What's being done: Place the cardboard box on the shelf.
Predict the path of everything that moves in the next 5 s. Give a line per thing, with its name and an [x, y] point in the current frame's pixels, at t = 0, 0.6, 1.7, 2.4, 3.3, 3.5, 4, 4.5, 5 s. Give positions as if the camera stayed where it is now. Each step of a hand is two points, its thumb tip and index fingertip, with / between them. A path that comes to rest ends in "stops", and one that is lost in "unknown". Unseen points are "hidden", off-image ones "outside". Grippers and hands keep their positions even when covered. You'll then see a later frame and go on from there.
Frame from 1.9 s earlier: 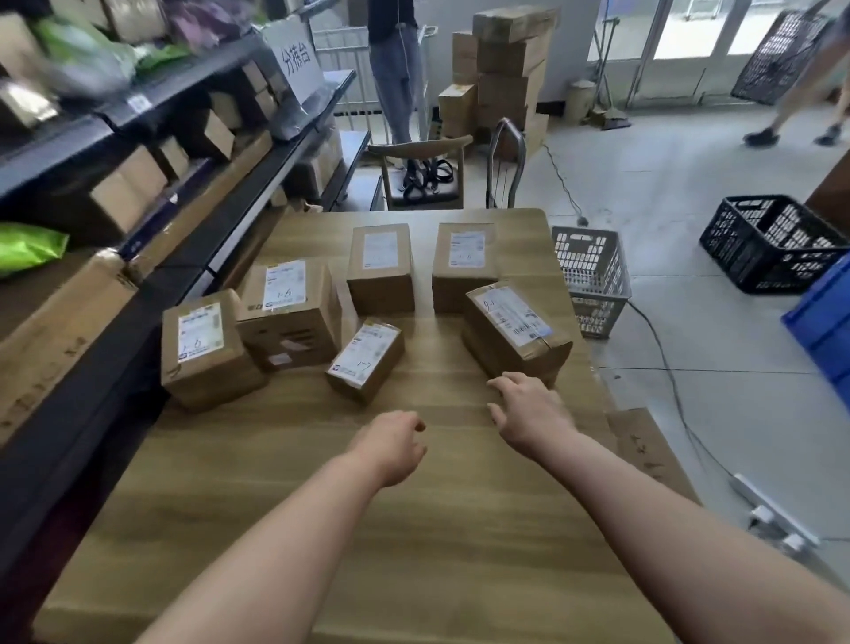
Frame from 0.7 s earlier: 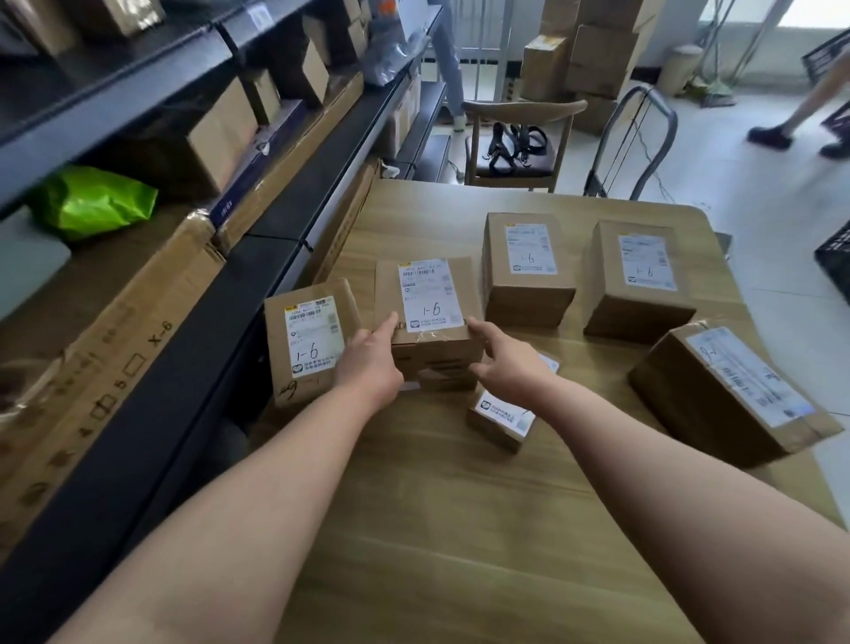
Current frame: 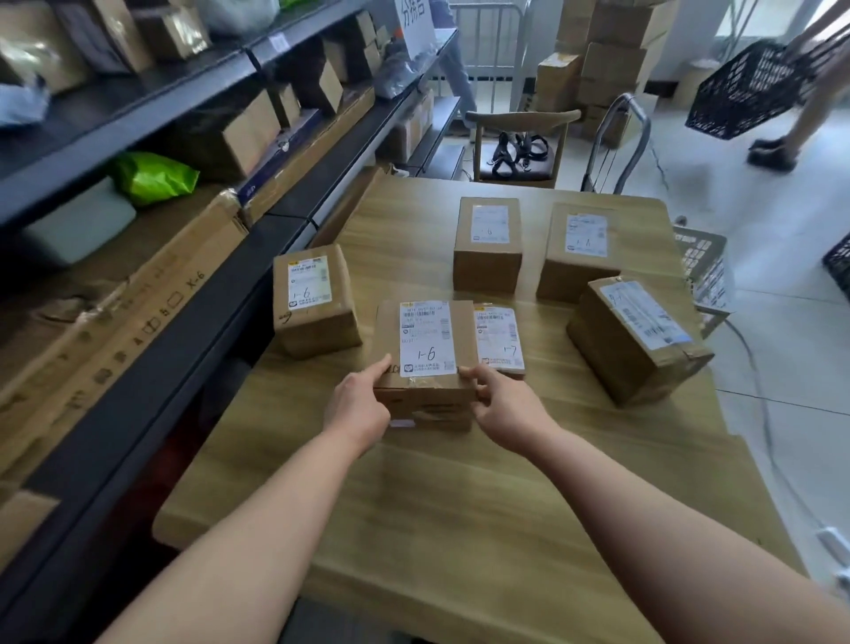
large cube-shaped cardboard box marked 1-6: [425, 361] [434, 433] [434, 421] [411, 549] hidden hidden hidden hidden hidden
left hand: [364, 408]/[389, 351] [383, 526]/[391, 451] [393, 436]/[362, 405] [380, 610]/[333, 586] unknown
right hand: [476, 400]/[459, 368] [503, 492]/[479, 479] [470, 422]/[475, 380] [458, 541]/[440, 485] unknown

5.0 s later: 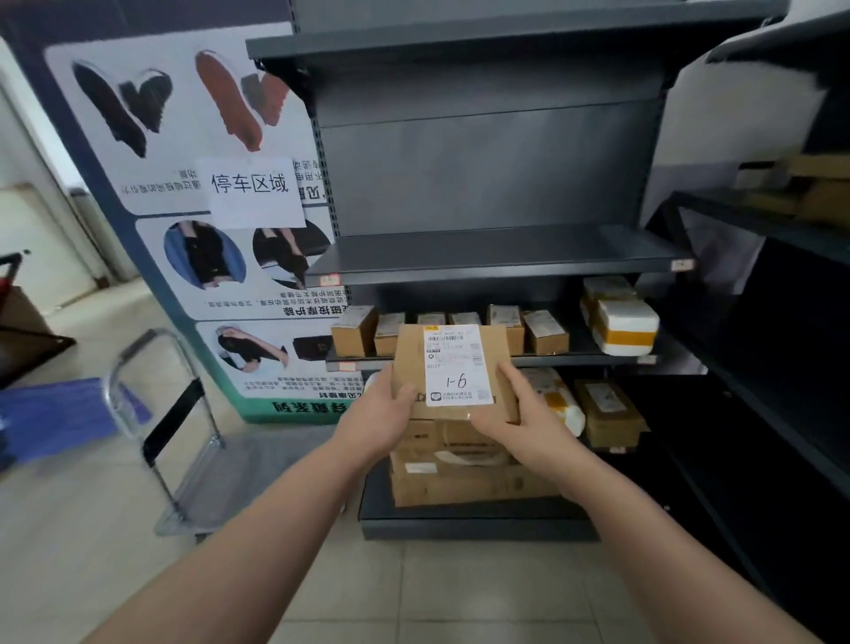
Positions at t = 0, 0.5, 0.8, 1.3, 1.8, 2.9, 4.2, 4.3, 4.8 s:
large cube-shaped cardboard box marked 1-6: [453, 401] [356, 256] [340, 213] [356, 216] [358, 221] hidden hidden hidden hidden
left hand: [415, 378]/[411, 366] [333, 250]/[318, 232] [329, 220]/[314, 201] [342, 199]/[335, 196] [342, 198]/[340, 202] [599, 419]/[614, 422] unknown
right hand: [472, 411]/[505, 353] [362, 270]/[395, 227] [348, 231]/[374, 191] [365, 207]/[372, 192] [369, 206]/[375, 193] [643, 469]/[683, 456] unknown

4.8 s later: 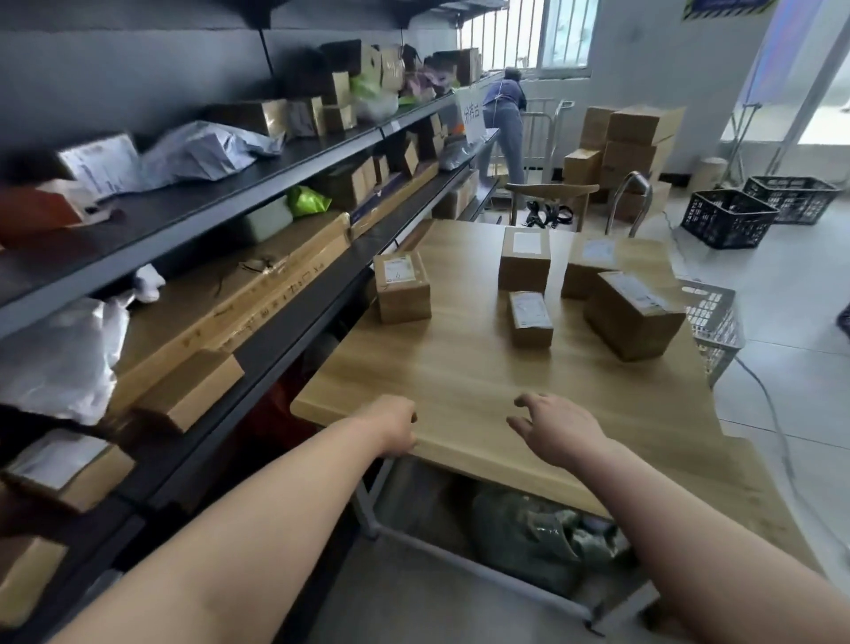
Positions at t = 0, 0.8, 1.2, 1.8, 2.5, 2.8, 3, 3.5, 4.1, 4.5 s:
medium cardboard box marked 1-6 with scribble: [402, 285] [402, 285] [400, 281] [409, 298] [432, 367] [431, 366] [431, 368] [433, 366] [379, 463] outside
left hand: [417, 434]/[415, 415] [381, 287]/[376, 280] [385, 276]/[372, 263] [393, 295]/[389, 287] [415, 375]/[404, 361] [415, 370]/[389, 344] [413, 374]/[388, 347] [411, 369]/[390, 348] [373, 495]/[314, 480] outside
right hand: [508, 412]/[515, 400] [425, 288]/[428, 285] [412, 274]/[421, 261] [420, 295]/[431, 278] [452, 366]/[458, 342] [451, 363]/[460, 334] [450, 363]/[458, 334] [450, 362]/[457, 335] [416, 445]/[393, 400] outside

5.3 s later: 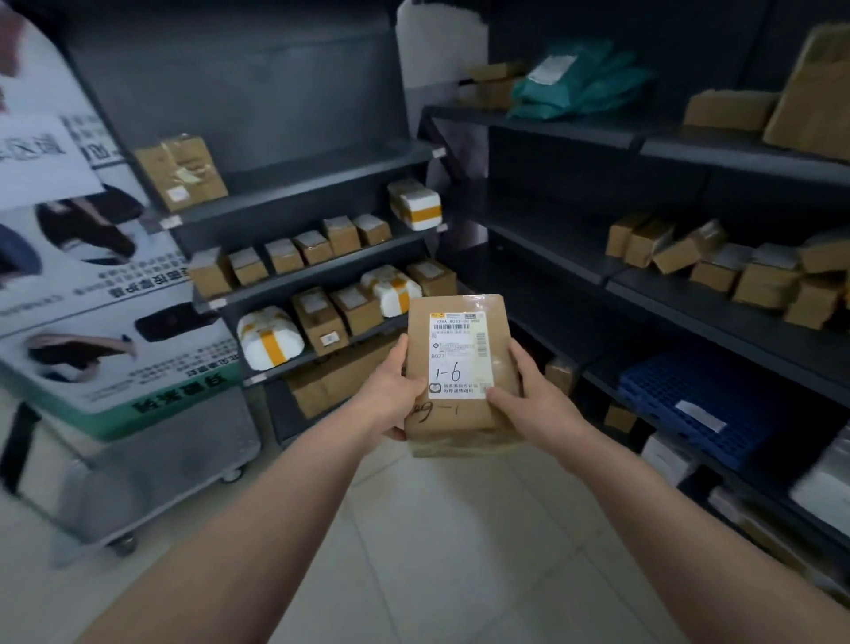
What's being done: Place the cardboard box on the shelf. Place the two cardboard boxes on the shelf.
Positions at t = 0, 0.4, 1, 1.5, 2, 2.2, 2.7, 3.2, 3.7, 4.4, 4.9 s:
medium cardboard box marked 1-6 with scribble: [461, 373] [394, 272] [343, 208] [269, 153] [255, 151] [254, 148] [255, 147] [244, 151] hidden hidden hidden
left hand: [421, 375]/[404, 327] [364, 274]/[348, 247] [324, 205]/[309, 190] [251, 149]/[239, 135] [243, 161]/[239, 147] [239, 160]/[232, 142] [246, 162]/[231, 132] [318, 164]/[324, 152] [431, 243]/[449, 238] [587, 487]/[628, 497] outside
right hand: [488, 383]/[514, 330] [414, 275]/[428, 238] [358, 205]/[362, 177] [285, 151]/[292, 131] [275, 151]/[263, 138] [274, 149]/[261, 137] [272, 150]/[262, 128] [346, 173]/[351, 168] [463, 255]/[480, 252] [638, 598]/[669, 624] outside

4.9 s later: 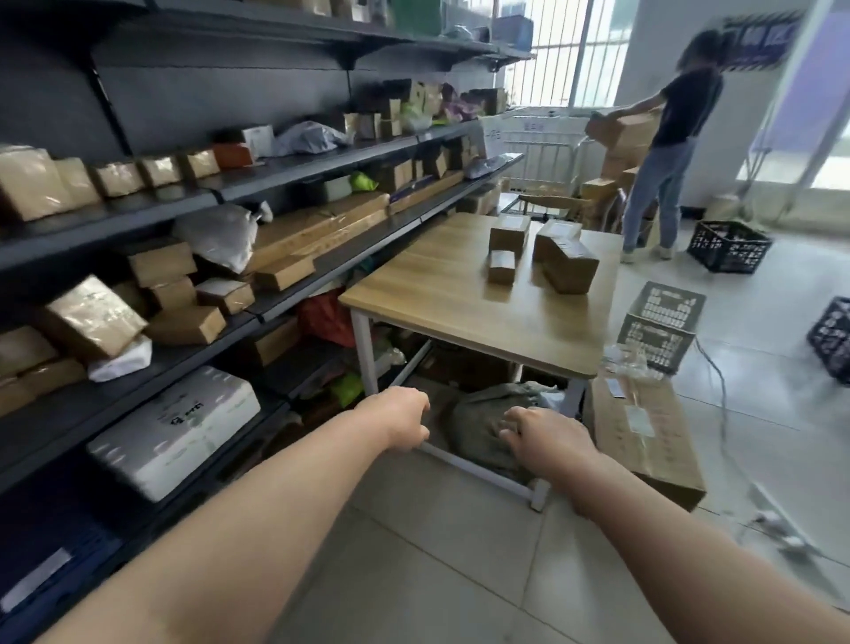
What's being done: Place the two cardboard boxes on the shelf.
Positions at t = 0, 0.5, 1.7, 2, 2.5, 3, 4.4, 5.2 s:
small cardboard box marked 1-7: [501, 266] [501, 266] [501, 266] [501, 266] [501, 266] [501, 266] [511, 274] [503, 309]
oblong taped cardboard box with long label: [570, 266] [570, 266] [570, 266] [571, 261] [558, 281] [567, 278] [569, 277] [554, 284]
left hand: [429, 427]/[429, 404] [483, 330]/[485, 319] [527, 266]/[525, 263] [521, 257]/[516, 253] [531, 261]/[536, 241] [549, 270]/[548, 258] [516, 279]/[516, 265] [518, 316]/[509, 298]
right hand: [500, 425]/[507, 419] [547, 352]/[554, 346] [566, 252]/[575, 246] [562, 247]/[586, 236] [572, 268]/[563, 248] [585, 259]/[580, 251] [545, 269]/[565, 256] [555, 286]/[570, 261]

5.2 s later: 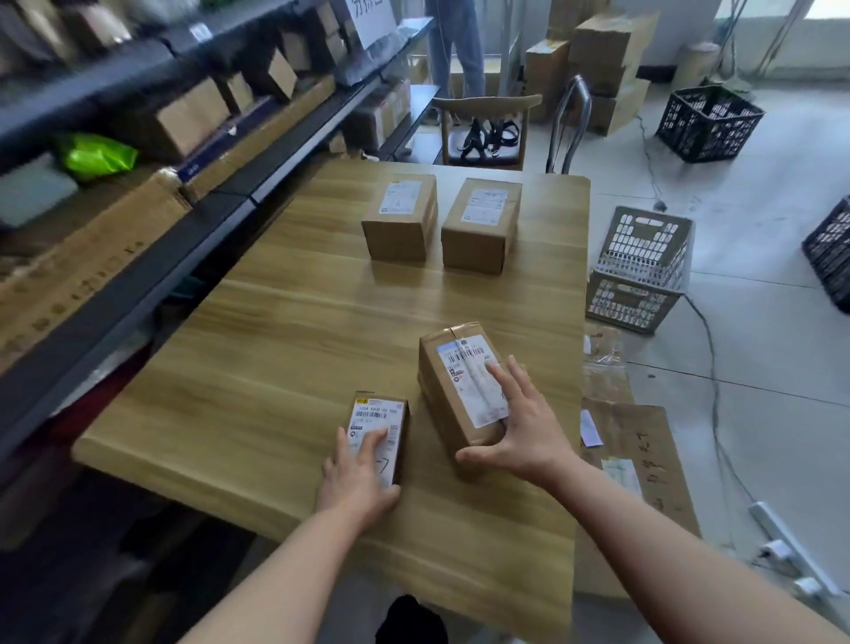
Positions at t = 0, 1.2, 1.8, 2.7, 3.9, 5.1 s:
small cardboard box marked 1-7: [377, 440] [370, 447] outside hidden hidden hidden
oblong taped cardboard box with long label: [465, 390] [427, 400] [305, 570] hidden hidden hidden
left hand: [397, 487]/[381, 429] [378, 500]/[350, 433] outside unknown
right hand: [456, 456]/[487, 358] [429, 460]/[467, 385] [348, 637]/[337, 511] unknown

